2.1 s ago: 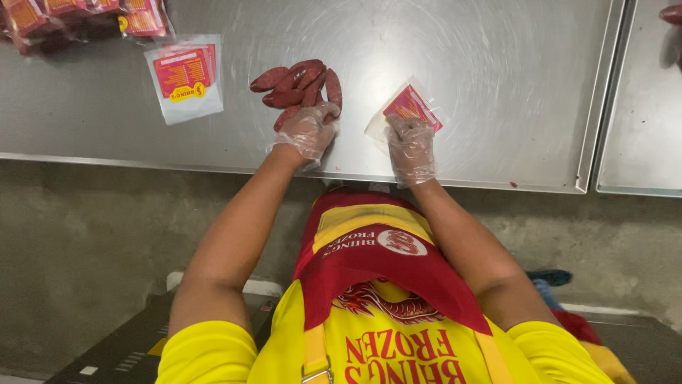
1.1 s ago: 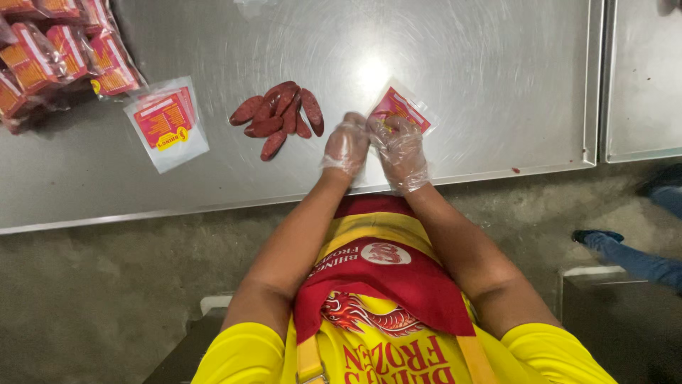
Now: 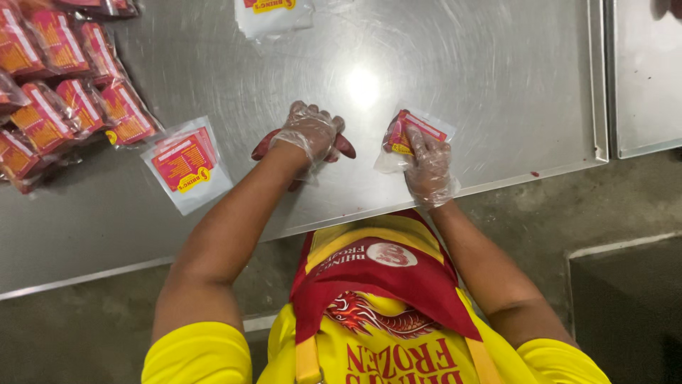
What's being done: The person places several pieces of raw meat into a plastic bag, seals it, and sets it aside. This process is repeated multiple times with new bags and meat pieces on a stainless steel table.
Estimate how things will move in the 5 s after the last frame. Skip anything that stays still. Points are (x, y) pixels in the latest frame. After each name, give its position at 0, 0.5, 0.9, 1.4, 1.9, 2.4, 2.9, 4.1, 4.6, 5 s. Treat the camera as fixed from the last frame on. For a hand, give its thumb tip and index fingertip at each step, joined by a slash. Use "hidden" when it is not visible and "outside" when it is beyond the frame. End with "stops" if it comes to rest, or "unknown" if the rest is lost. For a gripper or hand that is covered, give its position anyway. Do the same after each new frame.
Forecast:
printed plastic bag: (413, 139) (405, 128) (407, 124) (413, 131) (405, 135) (405, 121) (417, 128) (421, 115) (444, 108) (439, 112)
red meat slice: (281, 153) (281, 153) (281, 153) (281, 153) (281, 153) (281, 153) (292, 142) (409, 161) hidden hidden
left hand: (332, 158)/(337, 134) (374, 176)/(376, 171) (386, 162)/(389, 166) (319, 151)/(311, 144) (376, 192)/(377, 179) (399, 155)/(400, 154) (282, 141)/(280, 123) (382, 163)/(383, 169) (413, 153)/(409, 154) (422, 143)/(424, 138)
right hand: (409, 159)/(409, 129) (403, 153)/(396, 128) (392, 146)/(387, 131) (416, 162)/(402, 133) (415, 163)/(407, 129) (407, 164)/(396, 136) (446, 139)/(435, 135) (447, 104)/(434, 101) (414, 126)/(402, 121) (411, 138)/(398, 128)

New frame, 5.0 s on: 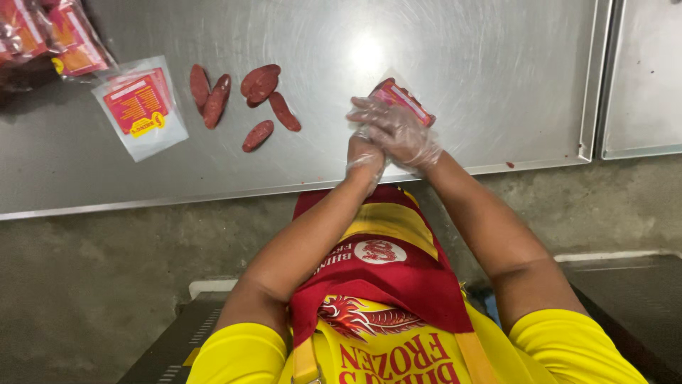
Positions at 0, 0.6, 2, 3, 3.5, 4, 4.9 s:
printed plastic bag: (399, 107) (381, 123) (375, 126) (363, 128) (362, 134) (365, 134) (370, 135)
red meat slice: (258, 135) (273, 159) hidden hidden hidden hidden hidden
red meat slice: (217, 101) (217, 101) (198, 120) hidden hidden hidden hidden
red meat slice: (199, 86) (199, 86) (199, 86) (199, 86) (177, 117) (205, 175) hidden
left hand: (387, 137)/(391, 132) (267, 172)/(263, 154) (209, 138)/(198, 122) (338, 141)/(341, 155) (189, 124)/(170, 113) (215, 181)/(203, 165) (349, 165)/(347, 170)
right hand: (367, 133)/(354, 120) (406, 87)/(410, 80) (361, 156)/(368, 131) (346, 154)/(336, 140) (354, 159)/(364, 130) (359, 167)/(364, 152) (366, 173)/(371, 166)

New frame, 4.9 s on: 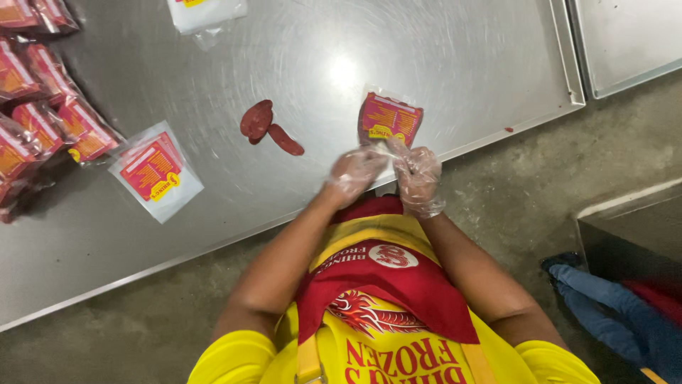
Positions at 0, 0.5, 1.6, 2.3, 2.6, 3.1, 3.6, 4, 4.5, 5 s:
printed plastic bag: (389, 122) (384, 124) (391, 116) (398, 119) (396, 114) (401, 109) (405, 116) (401, 123) (412, 121) (421, 127)
red meat slice: (256, 119) (252, 139) hidden hidden hidden hidden hidden hidden hidden hidden
red meat slice: (286, 140) (286, 140) (286, 140) (368, 177) hidden hidden hidden hidden hidden hidden
red meat slice: hidden (259, 127) (259, 127) (259, 127) (259, 127) (266, 117) (323, 153) hidden hidden hidden
left hand: (375, 156)/(374, 162) (263, 151)/(253, 147) (362, 153)/(365, 149) (367, 188)/(368, 177) (376, 156)/(378, 144) (307, 137)/(296, 116) (315, 164)/(316, 161) (395, 159)/(401, 159) (388, 142)/(373, 129) (402, 135)/(412, 129)
right hand: (394, 158)/(397, 149) (379, 154)/(374, 137) (385, 149)/(383, 139) (383, 147)/(380, 132) (380, 148)/(372, 132) (394, 147)/(383, 122) (403, 152)/(407, 132) (403, 159)/(402, 143) (413, 156)/(421, 125) (442, 134)/(445, 110)

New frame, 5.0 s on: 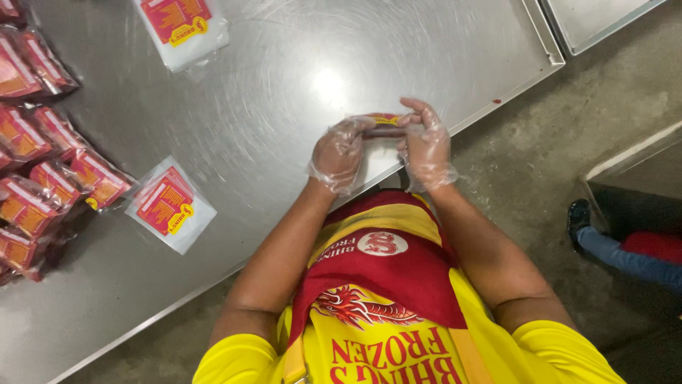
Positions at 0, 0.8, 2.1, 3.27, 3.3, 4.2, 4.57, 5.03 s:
printed plastic bag: (383, 126) (376, 98) (299, 124) (327, 144) (328, 143) (276, 182) (1, 214) outside
left hand: (365, 135)/(373, 129) (350, 90)/(336, 96) (285, 118)/(291, 115) (344, 154)/(322, 131) (342, 151)/(323, 128) (262, 183)/(262, 166) (16, 209)/outside outside
right hand: (404, 129)/(403, 105) (393, 74)/(369, 71) (311, 116)/(309, 111) (329, 117)/(325, 113) (330, 107)/(327, 99) (290, 146)/(303, 158) (306, 141)/(305, 141) (399, 106)/(401, 98)

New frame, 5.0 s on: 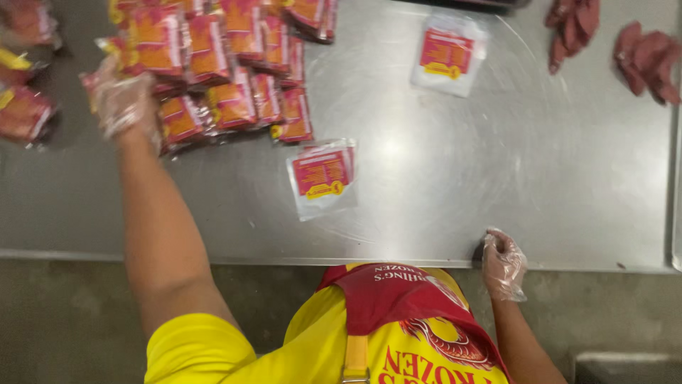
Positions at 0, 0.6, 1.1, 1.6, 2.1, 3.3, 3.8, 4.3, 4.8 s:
printed plastic bag: (149, 45) (222, 70) stops
bunch of red meat slices: (571, 27) (571, 27) (647, 18) (608, 57) (528, 161) (505, 165) stops
printed plastic bag: (448, 54) (448, 54) (448, 54) (448, 54) (448, 54) (464, 70) (483, 171) (490, 178) (498, 166)
left hand: (145, 77)/(125, 54) (429, 115)/(430, 110) (604, 58)/(613, 38) (599, 64)/(593, 54) (502, 138)/(512, 125) (464, 79)/(454, 86) (490, 176)/(474, 175) (505, 195)/(499, 193) (478, 180)/(484, 163)
right hand: (489, 239)/(490, 234) (491, 235)/(498, 222) (583, 239)/(588, 227) (596, 231)/(599, 217) (596, 228)/(597, 214) (540, 194)/(591, 174) (492, 166)/(496, 142) (495, 177)/(498, 162) (512, 192)/(528, 167)

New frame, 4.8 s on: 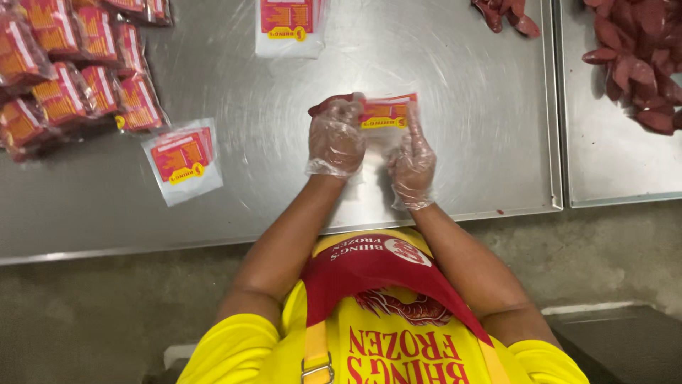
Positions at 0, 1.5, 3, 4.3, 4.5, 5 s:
printed plastic bag: (386, 115) (426, 169) (437, 165) (425, 160) stops
red meat slice: hidden hidden (338, 151) (328, 146) (326, 145) (323, 179)
left hand: (365, 134)/(368, 113) (346, 148)/(341, 154) (310, 178)/(305, 169) (322, 147)/(316, 139) (321, 149)/(317, 150) (317, 184)/(301, 185)
right hand: (401, 141)/(409, 110) (416, 183)/(412, 162) (432, 187)/(431, 161) (428, 182)/(417, 156) (427, 184)/(420, 155) (430, 180)/(424, 151)

